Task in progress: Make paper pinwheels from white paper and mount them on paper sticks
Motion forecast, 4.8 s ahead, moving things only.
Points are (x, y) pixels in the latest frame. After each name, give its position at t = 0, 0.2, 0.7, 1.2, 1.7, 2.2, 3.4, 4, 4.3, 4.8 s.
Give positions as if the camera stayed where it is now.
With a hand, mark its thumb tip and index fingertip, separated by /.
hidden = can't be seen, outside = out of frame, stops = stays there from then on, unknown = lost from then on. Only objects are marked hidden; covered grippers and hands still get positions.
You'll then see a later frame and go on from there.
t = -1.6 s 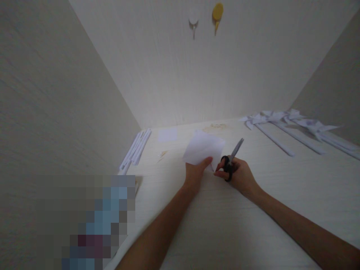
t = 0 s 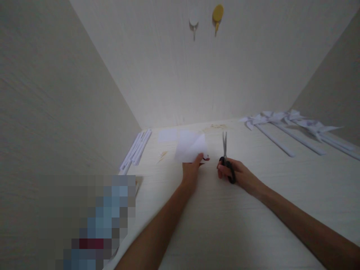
white pinwheel paper: (191, 147) (184, 150) (184, 150) (184, 150) (184, 150) (192, 149) (206, 151) (208, 150) (207, 150) (211, 148)
black-handled scissors: (226, 157) (221, 173) (221, 176) (221, 176) (222, 176) (228, 158) (234, 156) (234, 155) (242, 150) (254, 149)
left hand: (203, 153)/(202, 153) (195, 150)/(195, 151) (196, 151)/(195, 151) (196, 151)/(195, 151) (196, 151)/(194, 151) (204, 154)/(202, 154) (217, 162)/(215, 156) (216, 161)/(213, 155) (203, 153)/(203, 152) (210, 159)/(210, 158)
right hand: (217, 167)/(221, 173) (217, 179)/(230, 189) (216, 184)/(234, 193) (216, 183)/(233, 192) (216, 182)/(233, 191) (218, 169)/(226, 175) (219, 171)/(225, 168) (220, 169)/(226, 167) (225, 162)/(230, 160) (232, 154)/(238, 156)

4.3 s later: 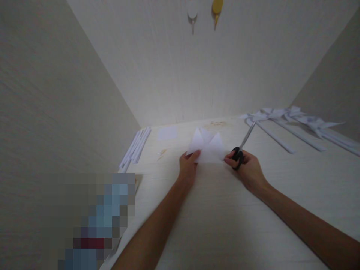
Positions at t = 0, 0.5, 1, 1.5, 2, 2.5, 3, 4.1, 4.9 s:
white pinwheel paper: (205, 148) (210, 146) (211, 144) (209, 148) (198, 148) (198, 151) (226, 182) (198, 152) (205, 151)
black-handled scissors: (241, 148) (253, 146) (250, 145) (249, 146) (239, 143) (249, 147) (218, 140) (213, 137) (213, 137)
left hand: (202, 150)/(202, 149) (209, 156)/(209, 156) (210, 157)/(210, 156) (211, 158)/(210, 156) (199, 151)/(194, 147) (199, 152)/(195, 149) (222, 188)/(225, 172) (198, 152)/(194, 146) (201, 152)/(199, 147)
right hand: (224, 159)/(229, 158) (231, 152)/(236, 153) (232, 151)/(235, 154) (227, 155)/(234, 155) (233, 155)/(237, 154) (254, 150)/(258, 151) (223, 143)/(226, 143) (219, 161)/(222, 159) (210, 166)/(210, 165)

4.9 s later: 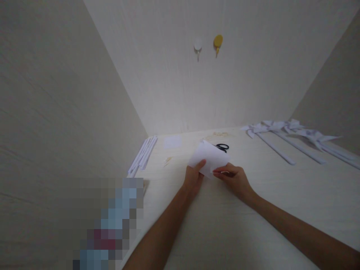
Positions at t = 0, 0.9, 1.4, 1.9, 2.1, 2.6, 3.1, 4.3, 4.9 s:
white pinwheel paper: (209, 159) (214, 162) (215, 163) (216, 163) (217, 163) (218, 175) (220, 178) (211, 163) (212, 164)
left hand: (205, 160)/(204, 156) (213, 165)/(213, 163) (215, 168)/(215, 166) (217, 167)/(216, 164) (218, 167)/(218, 165) (216, 173)/(215, 175) (219, 177)/(216, 176) (212, 164)/(211, 162) (214, 166)/(213, 163)
right hand: (214, 174)/(214, 173) (217, 167)/(217, 168) (217, 167)/(217, 168) (218, 166)/(221, 166) (221, 166)/(224, 166) (221, 174)/(224, 173) (221, 177)/(223, 175) (218, 168)/(218, 168) (218, 169)/(221, 172)

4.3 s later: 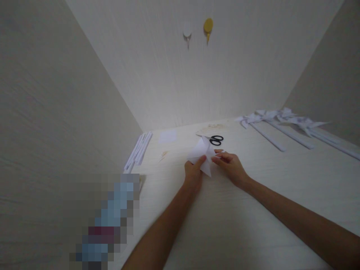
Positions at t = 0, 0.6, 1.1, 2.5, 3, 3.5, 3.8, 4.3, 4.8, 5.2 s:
white pinwheel paper: (205, 154) (206, 156) (207, 156) (210, 168) (213, 173) (198, 155) (200, 156) (203, 156) (206, 157) (207, 157)
left hand: (206, 156)/(205, 153) (208, 157)/(207, 155) (208, 158)/(207, 156) (209, 165)/(210, 165) (211, 172)/(211, 170) (195, 153)/(193, 151) (198, 153)/(196, 151) (203, 156)/(201, 154) (206, 157)/(205, 156) (208, 158)/(207, 158)
right hand: (212, 159)/(211, 160) (211, 160)/(215, 162) (213, 159)/(219, 164) (214, 167)/(222, 167) (215, 172)/(223, 170) (220, 154)/(221, 152) (210, 170)/(208, 164) (212, 160)/(213, 161) (212, 158)/(212, 164) (212, 159)/(214, 164)

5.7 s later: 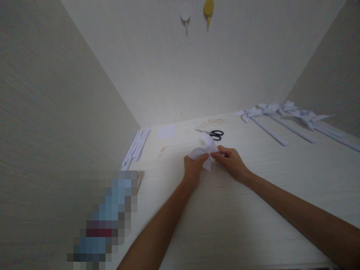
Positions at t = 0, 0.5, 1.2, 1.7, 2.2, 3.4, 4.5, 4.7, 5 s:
white pinwheel paper: (207, 151) (208, 151) (212, 154) (215, 167) (215, 168) (201, 152) (204, 152) stops
left hand: (208, 154)/(207, 153) (210, 154)/(207, 153) (212, 156)/(210, 156) (213, 165)/(209, 169) (214, 168)/(207, 171) (200, 152)/(200, 153) (205, 154)/(205, 155) stops
right hand: (212, 154)/(217, 161) (212, 154)/(218, 161) (214, 154)/(224, 152) (217, 166)/(221, 157) (218, 169)/(220, 159) (211, 166)/(208, 160) (207, 164)/(209, 162) (208, 161)/(212, 161) (209, 156)/(214, 159)

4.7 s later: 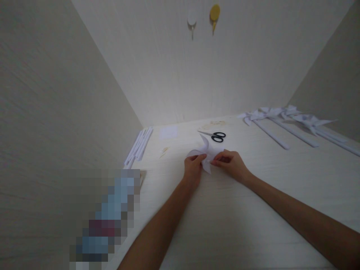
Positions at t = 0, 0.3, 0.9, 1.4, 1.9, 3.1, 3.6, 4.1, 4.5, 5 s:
white pinwheel paper: (207, 154) (209, 154) (210, 153) (210, 154) (210, 154) (208, 154) (210, 169) (201, 192) (204, 193) (205, 185)
wooden toothpick: hidden hidden hidden hidden hidden hidden hidden hidden (166, 150) (173, 139)
left hand: (207, 155)/(207, 156) (209, 156)/(209, 157) (211, 157)/(211, 157) (210, 157)/(210, 157) (211, 157)/(210, 156) (207, 155)/(207, 154) (208, 168)/(209, 165) (193, 185)/(200, 189) (193, 187)/(202, 191) (200, 181)/(208, 180)
right hand: (210, 163)/(214, 163) (212, 158)/(216, 160) (212, 157)/(215, 160) (213, 158)/(214, 159) (212, 157)/(215, 161) (218, 153)/(218, 158) (209, 148)/(210, 152) (166, 146)/(166, 146) (166, 149)/(167, 150) (174, 139)/(172, 140)

